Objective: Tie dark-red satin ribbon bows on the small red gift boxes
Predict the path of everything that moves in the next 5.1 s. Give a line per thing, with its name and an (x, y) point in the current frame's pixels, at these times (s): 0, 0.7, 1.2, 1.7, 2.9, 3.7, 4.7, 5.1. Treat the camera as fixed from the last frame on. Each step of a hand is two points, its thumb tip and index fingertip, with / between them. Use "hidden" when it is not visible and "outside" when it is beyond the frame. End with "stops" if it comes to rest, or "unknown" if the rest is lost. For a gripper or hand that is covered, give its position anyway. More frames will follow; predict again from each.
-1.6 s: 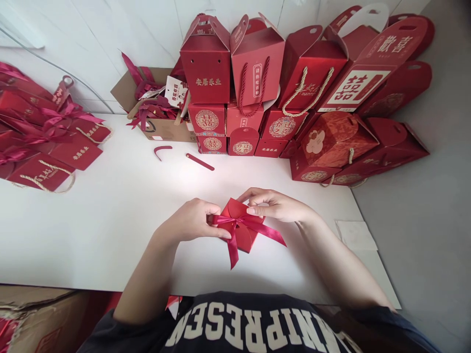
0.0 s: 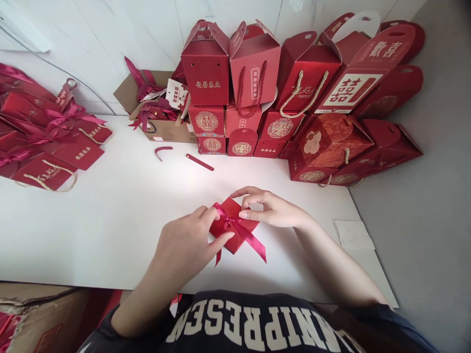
left hand: (227, 230)/(216, 226) (227, 231)/(217, 244) (225, 234)/(210, 248) (222, 247)/(206, 263) (221, 227)/(218, 239) (227, 232)/(224, 243) (228, 257)/(206, 274) (226, 226)/(230, 227)
right hand: (241, 217)/(248, 220) (238, 215)/(247, 222) (236, 215)/(246, 221) (238, 209)/(243, 221) (242, 223)/(241, 226) (245, 220)/(250, 224) (248, 212)/(254, 217) (250, 205)/(245, 208)

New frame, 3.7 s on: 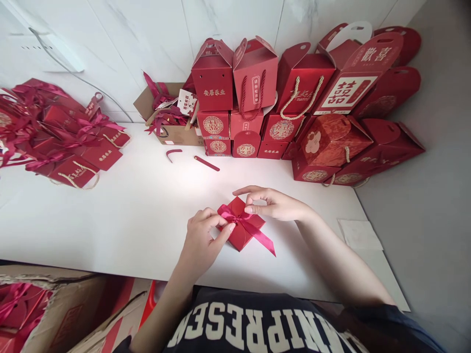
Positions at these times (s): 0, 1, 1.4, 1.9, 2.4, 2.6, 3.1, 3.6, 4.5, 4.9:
small red gift box with satin bow: (240, 225) (239, 219) (241, 219) (240, 220) (237, 219) (235, 217) (235, 217) (235, 217) (231, 217) (212, 192)
left hand: (231, 224)/(228, 234) (231, 247)/(211, 261) (229, 218)/(233, 219) (232, 215)/(218, 220) (233, 225)/(214, 216) (232, 227)/(211, 215) (232, 225)/(209, 216) (229, 224)/(213, 218) (232, 237)/(206, 198) (194, 210)/(188, 181)
right hand: (247, 212)/(252, 217) (249, 205)/(255, 211) (251, 197)/(247, 201) (249, 196)/(245, 202) (249, 214)/(250, 216) (250, 212)/(252, 219) (250, 212)/(250, 220) (251, 210)/(251, 218) (253, 205)/(257, 215) (254, 199)/(252, 202)

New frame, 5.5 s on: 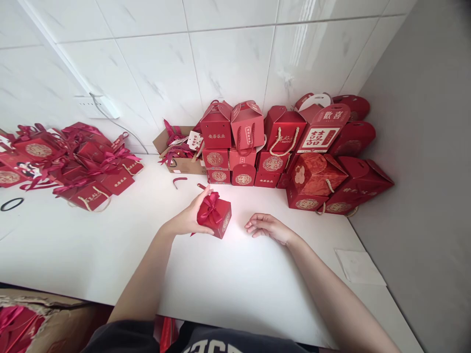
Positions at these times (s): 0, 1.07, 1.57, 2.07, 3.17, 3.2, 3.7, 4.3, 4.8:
small red gift box with satin bow: (214, 215) (119, 191) (118, 179) stops
orange-red patterned gift box: (316, 176) (316, 176) (316, 176) (316, 176) (239, 209) (236, 212) (234, 218) stops
dark-red satin ribbon: hidden hidden hidden hidden hidden hidden (168, 156) (227, 177) (258, 176)
left hand: (215, 233)/(211, 187) (141, 193)/(114, 194) (140, 193)/(133, 191) (149, 186)/(149, 185) (180, 180)/(174, 176) (179, 178)/(174, 173) (170, 166)/(164, 158) (231, 235)/(251, 206) (212, 185)/(212, 201)
right hand: (252, 222)/(251, 225) (253, 222)/(250, 225) (251, 221)/(249, 224) (259, 207)/(258, 209) (243, 225)/(239, 197) (243, 226)/(237, 199) (258, 213)/(255, 202) (247, 203)/(236, 187) (295, 178)/(286, 172)

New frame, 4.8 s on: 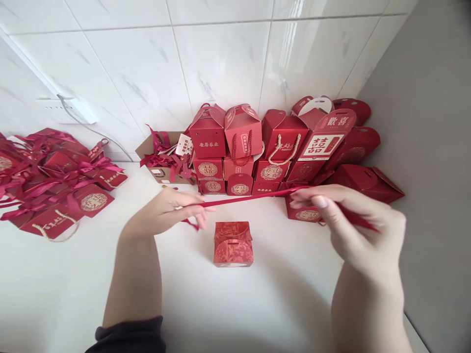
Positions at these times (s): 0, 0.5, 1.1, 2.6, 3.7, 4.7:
dark-red satin ribbon: (261, 196) (269, 208) (282, 227) (284, 232) (267, 248) (248, 237)
short curved red strip: (166, 192) (166, 192) hidden (162, 225) hidden hidden
short straight red strip: (201, 203) (201, 203) (187, 203) hidden hidden hidden
left hand: (206, 209)/(206, 227) (206, 197)/(187, 199) (185, 193)/(175, 186) (173, 220)/(174, 219) (203, 191)/(202, 187) (249, 242)/(245, 246)

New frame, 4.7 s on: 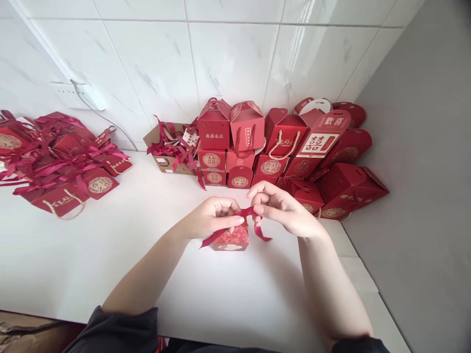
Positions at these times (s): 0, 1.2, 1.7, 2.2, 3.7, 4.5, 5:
orange-red patterned gift box: (230, 236) (230, 236) (230, 236) (230, 236) (230, 236) (238, 232) (239, 233)
dark-red satin ribbon: (246, 213) (241, 232) (253, 236) (260, 232) (241, 217) (262, 215) (264, 214)
left hand: (246, 220)/(242, 224) (240, 237)/(252, 241) (245, 258)/(246, 258) (255, 245)/(259, 253) (233, 216)/(228, 221) (214, 213)/(226, 220) (238, 226)/(239, 228)
right hand: (256, 209)/(251, 203) (239, 218)/(238, 217) (258, 206)/(260, 206) (259, 208)/(257, 209) (239, 214)/(242, 221) (264, 212)/(270, 221) (265, 210)/(272, 221)

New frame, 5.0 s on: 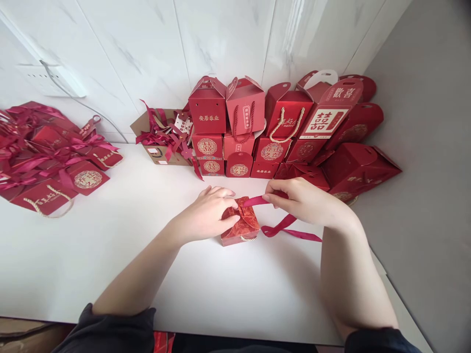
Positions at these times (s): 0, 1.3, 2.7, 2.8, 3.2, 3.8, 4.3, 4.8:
dark-red satin ribbon: (266, 200) (260, 233) (260, 239) (252, 221) (245, 214) (241, 214) (233, 209) (241, 206)
left hand: (238, 215)/(239, 217) (242, 226)/(230, 211) (217, 202)/(211, 211) (209, 202)/(203, 211) (159, 188)/(155, 191) (227, 216)/(208, 213) (216, 198)/(194, 206) (207, 185)/(205, 199)
right hand: (267, 196)/(275, 207) (244, 207)/(243, 205) (227, 207)/(228, 205) (232, 204)/(232, 203) (259, 202)/(258, 207) (247, 220)/(265, 222) (253, 200)/(269, 206) (266, 175)/(275, 188)

